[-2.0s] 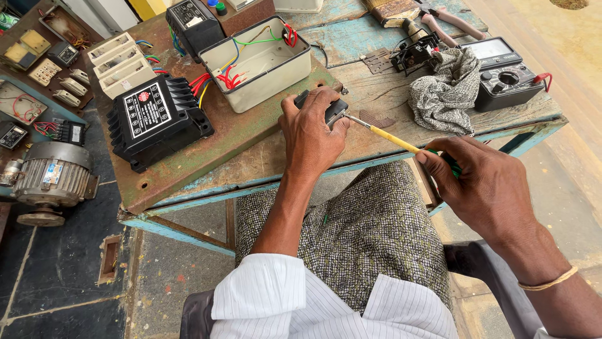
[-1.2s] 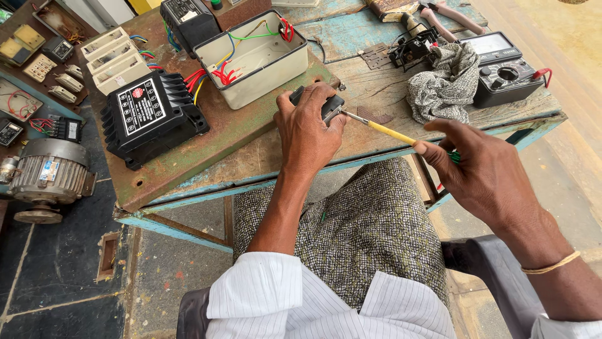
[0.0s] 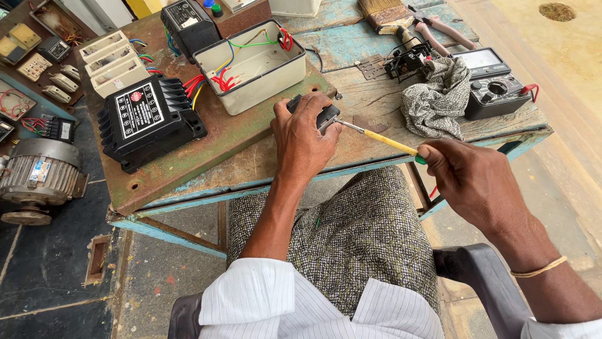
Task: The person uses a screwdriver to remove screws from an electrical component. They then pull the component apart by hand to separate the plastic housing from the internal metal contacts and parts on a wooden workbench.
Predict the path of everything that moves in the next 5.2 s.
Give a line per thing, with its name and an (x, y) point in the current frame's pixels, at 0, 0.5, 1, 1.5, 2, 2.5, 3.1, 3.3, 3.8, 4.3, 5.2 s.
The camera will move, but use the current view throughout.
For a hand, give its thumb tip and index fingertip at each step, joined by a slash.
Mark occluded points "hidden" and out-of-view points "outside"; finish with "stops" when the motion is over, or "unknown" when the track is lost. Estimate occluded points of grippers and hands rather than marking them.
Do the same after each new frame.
yellow screwdriver with green handle: (395, 145) (393, 148) (391, 147) (393, 148) (374, 188) (368, 185) stops
black contactor with grey metal base plate: (315, 113) (314, 114) (313, 114) (316, 117) (314, 126) stops
left hand: (340, 129)/(331, 103) (337, 128)/(331, 106) (336, 129)/(328, 105) (339, 141)/(330, 101) (326, 170)/(295, 107) (322, 164)/(298, 106) (323, 168)/(300, 108) (325, 168)/(299, 109) (326, 156)/(297, 110) (325, 153)/(285, 96) (327, 151)/(285, 106)
right hand: (419, 154)/(424, 150) (418, 162)/(421, 154) (406, 164)/(421, 153) (408, 170)/(425, 154) (390, 206)/(401, 194) (383, 198)/(391, 195) (385, 197)/(388, 198) (384, 196)/(386, 200) (385, 196)/(386, 198) (391, 193)/(378, 193) (384, 199)/(374, 195)

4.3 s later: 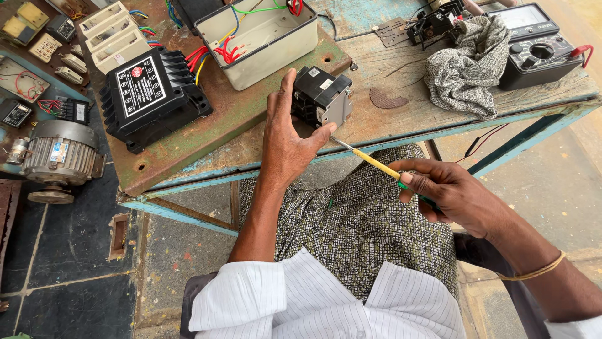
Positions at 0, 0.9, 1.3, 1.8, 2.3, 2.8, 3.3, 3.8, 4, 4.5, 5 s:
left hand: (333, 130)/(289, 67) (336, 128)/(290, 78) (335, 129)/(288, 79) (336, 130)/(289, 80) (338, 129)/(292, 80) (340, 127)/(293, 79) (333, 128)/(290, 82) stops
right hand: (406, 173)/(392, 173) (398, 179)/(387, 175) (399, 178)/(388, 175) (398, 177)/(388, 172) (401, 177)/(389, 172) (399, 178)/(382, 170) (400, 187)/(394, 157) (400, 176)/(405, 163) (397, 186)/(405, 167) (394, 187)/(415, 157) (396, 183)/(416, 164)

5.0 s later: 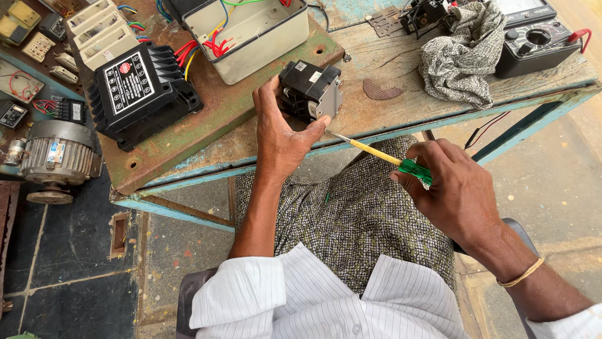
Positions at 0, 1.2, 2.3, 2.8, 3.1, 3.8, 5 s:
yellow screwdriver with green handle: (381, 154) (391, 137) (396, 135) stops
right hand: (392, 176)/(412, 156) (407, 150)/(417, 143) (422, 130)/(401, 137) (417, 144)/(422, 134) (410, 149)/(420, 133) (405, 154)/(426, 133) (406, 152)/(430, 133)

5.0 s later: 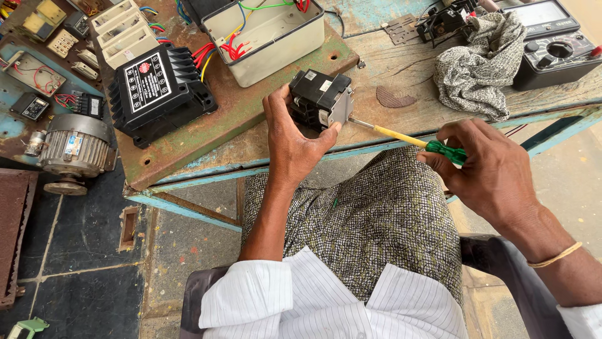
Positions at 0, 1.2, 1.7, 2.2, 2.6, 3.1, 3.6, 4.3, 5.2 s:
left hand: (336, 127)/(292, 85) (335, 124)/(290, 83) (335, 125)/(289, 84) (333, 124)/(287, 83) (337, 123)/(286, 78) (334, 123)/(283, 79) (331, 128)/(271, 71) (327, 134)/(283, 71) (326, 136)/(285, 72)
right hand: (418, 160)/(443, 141) (413, 161)/(440, 133) (420, 149)/(428, 140) (413, 156)/(429, 134) (423, 144)/(429, 139) (414, 157)/(426, 131) (416, 151)/(423, 136) (409, 155)/(427, 130) (412, 155)/(428, 132)

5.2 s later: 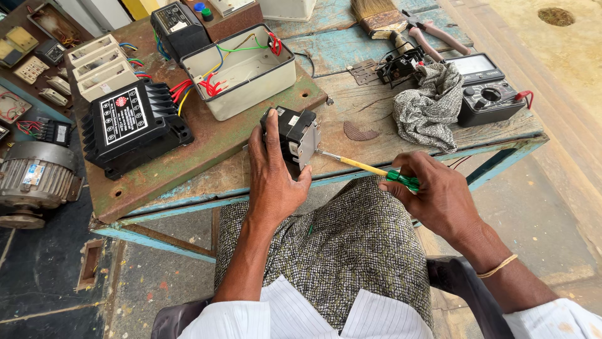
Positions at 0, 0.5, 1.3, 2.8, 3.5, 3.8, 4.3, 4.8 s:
yellow screwdriver with green handle: (369, 169) (370, 166) (369, 169) (360, 185) (361, 186) (361, 184) (358, 186) (363, 188)
left hand: (305, 168)/(268, 112) (309, 171)/(280, 112) (323, 179)/(278, 114) (323, 176)/(279, 117) (323, 176)/(279, 118) (323, 176)/(278, 118) (321, 174)/(278, 117) (315, 173)/(282, 117)
right hand: (382, 186)/(395, 166) (390, 176)/(393, 164) (382, 186)/(398, 166) (372, 203)/(385, 180) (372, 206)/(390, 175) (371, 204)/(390, 179) (374, 198)/(379, 191) (375, 205)/(392, 170)

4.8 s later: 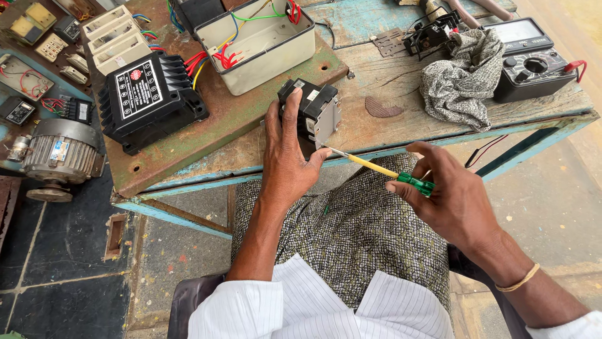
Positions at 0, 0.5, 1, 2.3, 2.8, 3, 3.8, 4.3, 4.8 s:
right hand: (393, 187)/(413, 151) (394, 181)/(397, 172) (387, 196)/(405, 172) (386, 202)/(409, 177) (387, 197)/(401, 184) (390, 190)/(403, 178) (388, 197)/(408, 181) (389, 189)/(403, 175) (384, 197)/(414, 178)

